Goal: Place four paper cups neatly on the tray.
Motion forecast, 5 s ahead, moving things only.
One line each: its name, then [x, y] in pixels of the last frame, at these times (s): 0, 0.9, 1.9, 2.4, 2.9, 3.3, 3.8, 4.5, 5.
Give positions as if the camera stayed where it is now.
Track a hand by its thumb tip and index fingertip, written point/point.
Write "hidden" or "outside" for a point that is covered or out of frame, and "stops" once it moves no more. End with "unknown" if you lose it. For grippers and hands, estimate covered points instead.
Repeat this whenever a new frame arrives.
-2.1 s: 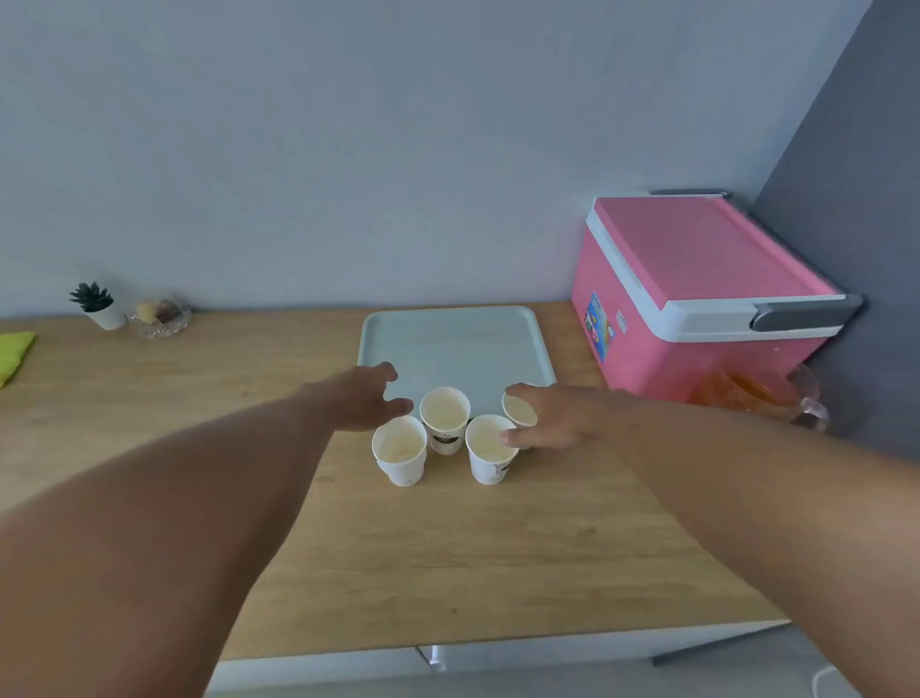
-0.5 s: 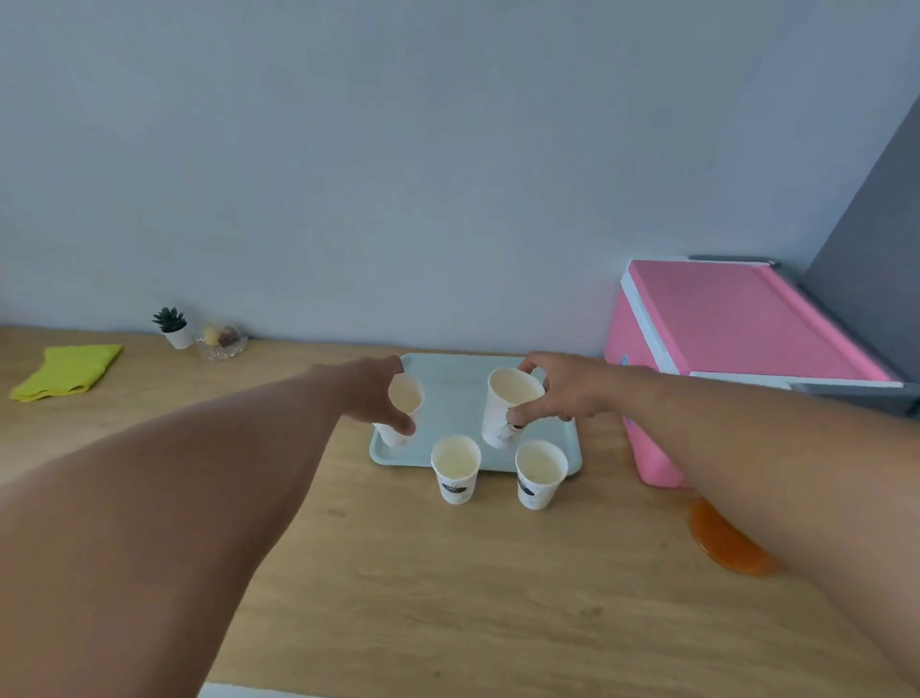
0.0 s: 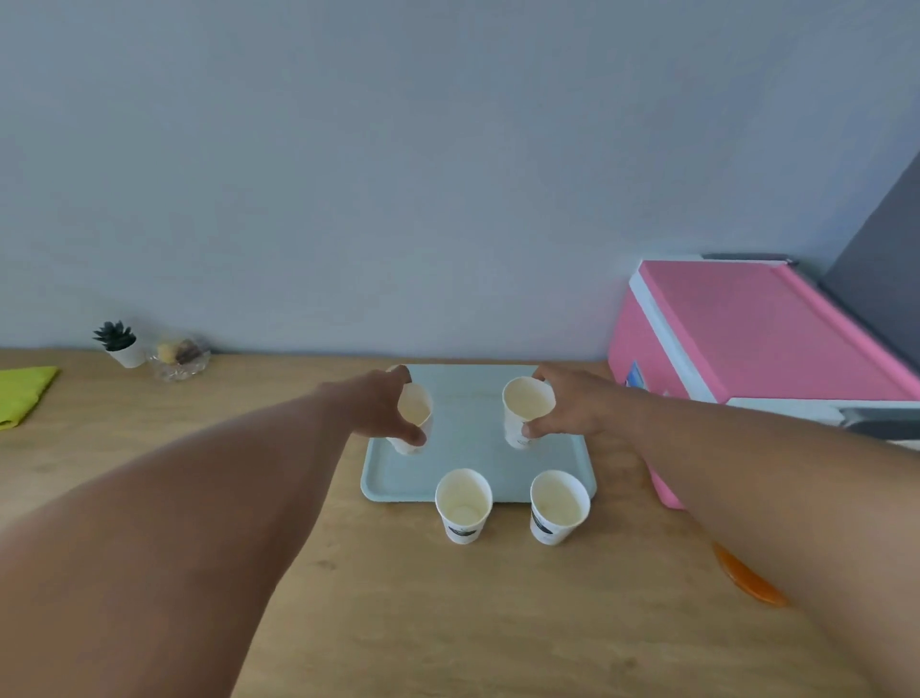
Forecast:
white paper cup: [411, 416] [451, 399] stops
white paper cup: [526, 410] [515, 401] stops
white paper cup: [463, 505] [463, 505] [463, 505] [465, 503] [447, 477] [450, 441] stops
white paper cup: [558, 507] [558, 507] [558, 507] [556, 506] [532, 467] [522, 439] [513, 439] stops
left hand: [426, 440]/[408, 385] [461, 420]/[446, 378] [412, 467]/[403, 419] [456, 549]/[458, 458] [458, 504]/[439, 448] [467, 465]/[440, 417] [471, 462]/[441, 414] [404, 484]/[399, 422] [429, 427]/[423, 403]
right hand: [522, 436]/[534, 393] [512, 418]/[519, 387] [588, 485]/[574, 426] [554, 556]/[554, 469] [523, 490]/[541, 446] [513, 461]/[523, 410] [503, 464]/[510, 416] [539, 479]/[556, 424] [526, 427]/[536, 403]

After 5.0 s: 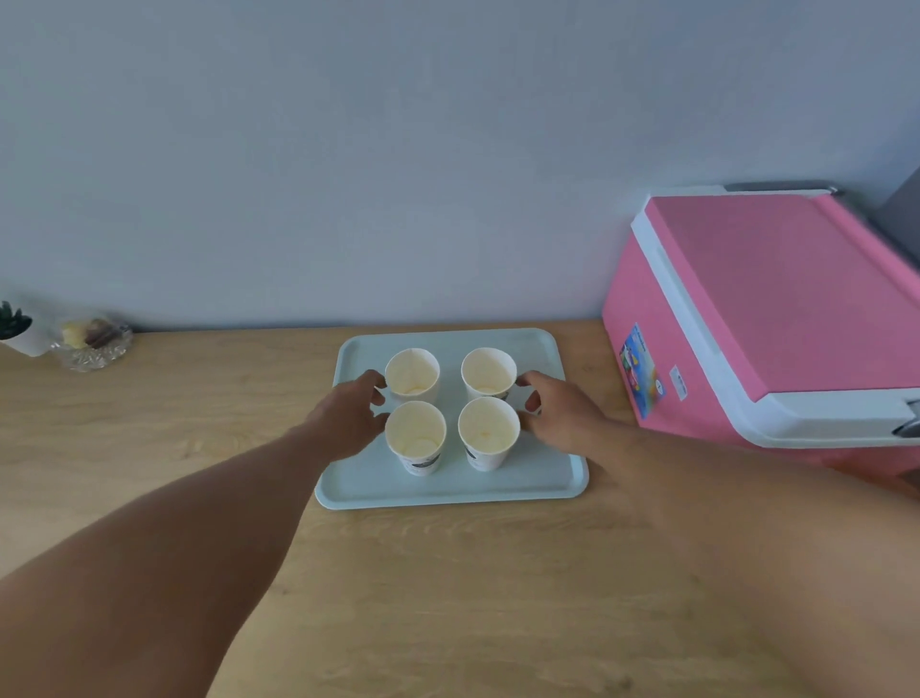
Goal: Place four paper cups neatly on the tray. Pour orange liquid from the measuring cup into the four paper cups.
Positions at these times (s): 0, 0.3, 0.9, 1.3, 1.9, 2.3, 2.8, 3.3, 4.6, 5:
clear measuring jug with handle: [863, 512] [863, 512] [863, 512] [863, 512] [863, 512] [863, 512] [863, 512] [858, 555] [856, 606] [745, 590]
left hand: [392, 418]/[384, 388] [400, 412]/[398, 389] [408, 484]/[400, 433] [422, 479]/[415, 426] [376, 517]/[361, 505] [521, 569]/[508, 545] [730, 527]/[718, 524] [792, 473]/[782, 487] [793, 514]/[817, 516] [655, 493]/[700, 486]
right hand: [507, 412]/[518, 379] [504, 402]/[503, 381] [493, 474]/[493, 424] [489, 469]/[493, 411] [595, 547]/[614, 495] [784, 679]/[797, 632] outside outside outside [880, 581]/[868, 667]

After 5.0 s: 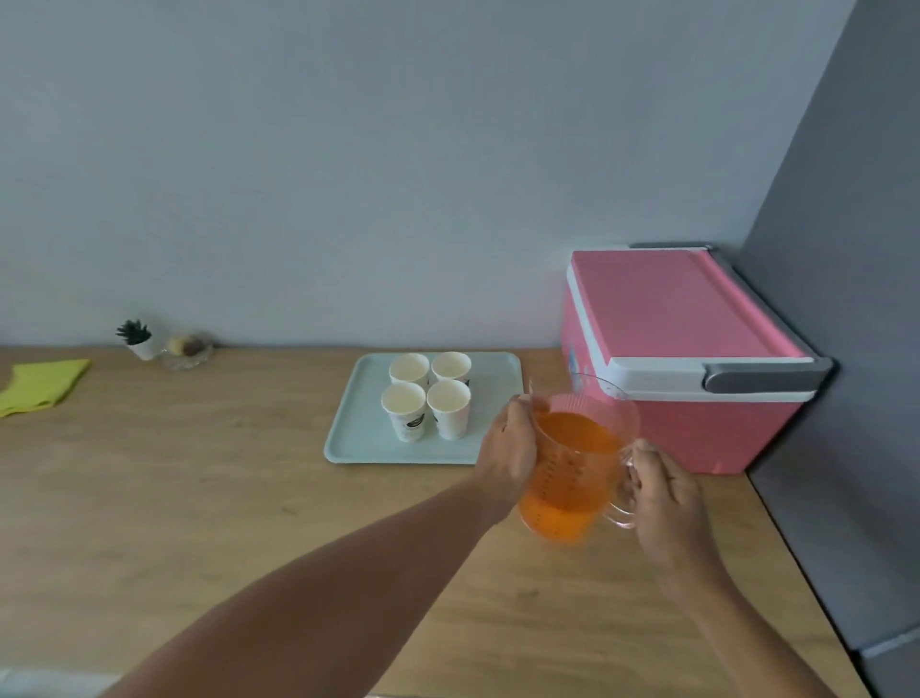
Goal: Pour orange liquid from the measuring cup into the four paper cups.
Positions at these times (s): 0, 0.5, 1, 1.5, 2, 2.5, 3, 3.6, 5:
white paper cup: [405, 410] [405, 410] [405, 410] [405, 410] [405, 410] [399, 398] [405, 417] [403, 432] [419, 441]
clear measuring jug with handle: [574, 463] [493, 440] [471, 453] [479, 472] [453, 469] [450, 472] [453, 473] [465, 481] [456, 490]
left hand: [515, 398]/[553, 405] [441, 366]/[479, 375] [413, 374]/[455, 385] [435, 394]/[460, 418] [400, 428]/[373, 402] [410, 413]/[388, 395] [415, 437]/[395, 405] [415, 450]/[394, 421] [423, 463]/[412, 427]
right hand: [638, 443]/[620, 484] [564, 403]/[540, 431] [525, 414]/[502, 420] [529, 421]/[512, 457] [501, 429]/[480, 438] [489, 419]/[476, 442] [474, 398]/[466, 419] [468, 395]/[466, 409] [463, 403]/[443, 441]

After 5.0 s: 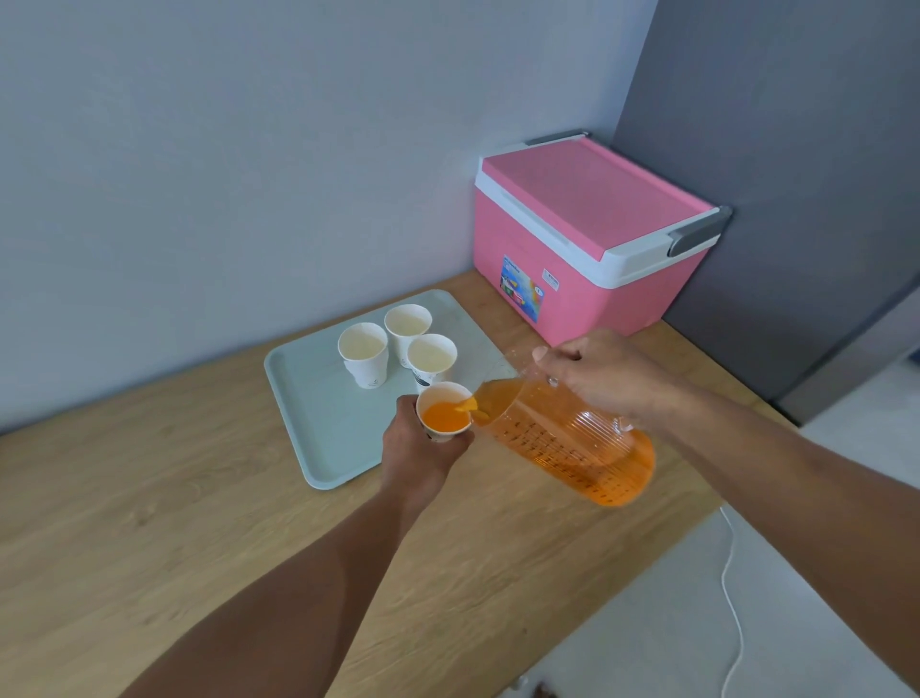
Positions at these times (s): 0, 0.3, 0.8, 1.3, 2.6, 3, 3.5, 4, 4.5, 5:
white paper cup: [446, 412] [441, 410] [421, 402] [384, 390] stops
white paper cup: [431, 358] [431, 358] [431, 358] [431, 358] [431, 358] [431, 358] [430, 360] [466, 366] [465, 407] [451, 423]
clear measuring jug with handle: [561, 432] [554, 432] [528, 446] [518, 412] [571, 384] [606, 376] [623, 368] [624, 378] [591, 428] [576, 444]
left hand: [474, 429]/[434, 400] [468, 426]/[428, 397] [451, 414]/[405, 389] [417, 395]/[370, 382] [457, 408]/[414, 417] [480, 370]/[428, 392] [459, 344]/[421, 375] [496, 370]/[453, 365] [496, 421]/[452, 409] [483, 437]/[437, 419]
right hand: [534, 344]/[544, 391] [529, 342]/[528, 372] [518, 348]/[515, 375] [543, 334]/[530, 359] [601, 316]/[587, 331] [635, 308]/[619, 341] [647, 306]/[632, 325] [630, 307]/[631, 337] [568, 334]/[571, 372] [541, 346]/[557, 392]

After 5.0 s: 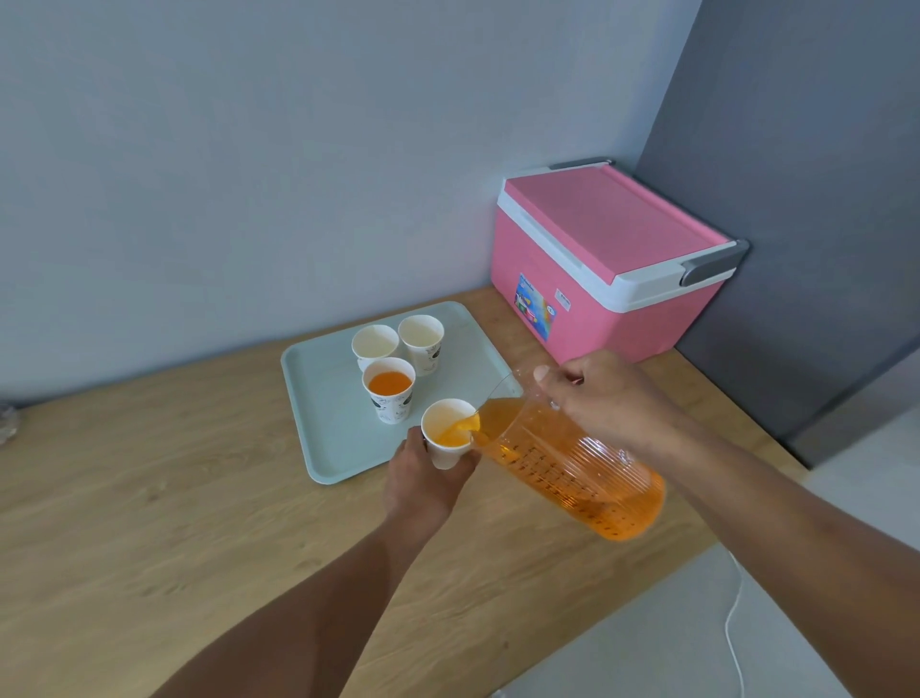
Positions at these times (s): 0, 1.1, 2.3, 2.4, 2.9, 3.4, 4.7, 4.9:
white paper cup: [450, 430] [462, 431] [453, 384] [451, 382] [442, 373] stops
clear measuring jug with handle: [566, 459] [587, 458] [582, 401] [583, 391] [613, 377] [631, 383] [514, 442] [515, 453]
left hand: [481, 447]/[438, 426] [489, 449]/[451, 430] [483, 389]/[448, 383] [481, 388]/[447, 384] [478, 375]/[441, 380] [475, 369]/[437, 382] [361, 384]/[338, 331] [375, 383]/[360, 317]
right hand: [540, 361]/[552, 407] [550, 361]/[566, 405] [601, 316]/[590, 352] [613, 305]/[605, 346] [652, 296]/[625, 324] [669, 299]/[638, 324] [560, 364]/[544, 382] [561, 375]/[542, 403]

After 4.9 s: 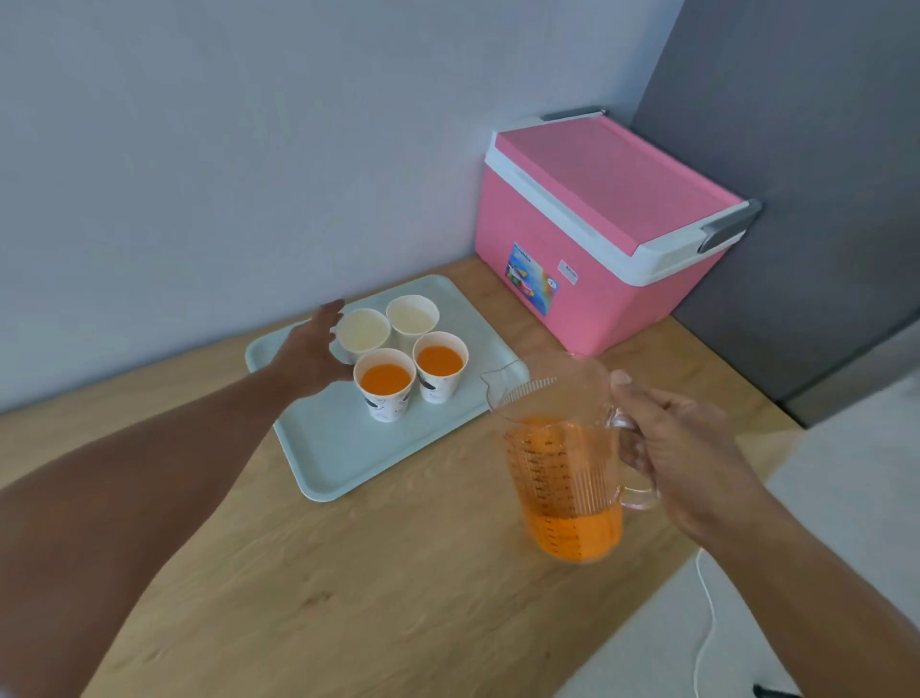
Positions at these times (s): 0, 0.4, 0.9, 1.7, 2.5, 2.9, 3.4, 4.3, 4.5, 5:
white paper cup: [362, 332] [333, 331] [350, 450] [465, 481] [466, 511] [461, 507] [459, 494] [363, 464] [306, 433] [330, 338]
clear measuring jug with handle: [562, 465] [583, 473] [607, 466] [622, 448] [608, 456] [598, 451] [598, 458] [553, 443] [557, 422] [578, 436]
left hand: [369, 382]/[342, 304] [354, 368]/[323, 315] [379, 489]/[334, 423] [486, 518]/[432, 449] [497, 540]/[441, 483] [488, 537]/[437, 480] [481, 523]/[446, 475] [391, 492]/[348, 453] [336, 462]/[290, 426] [353, 366]/[319, 335]
right hand: [612, 373]/[587, 404] [628, 374]/[617, 417] [606, 349]/[628, 411] [564, 363]/[574, 397] [524, 392]/[549, 420] [513, 395]/[532, 419] [518, 381]/[542, 414] [601, 343]/[585, 361] [619, 328]/[595, 345] [660, 352]/[635, 380]

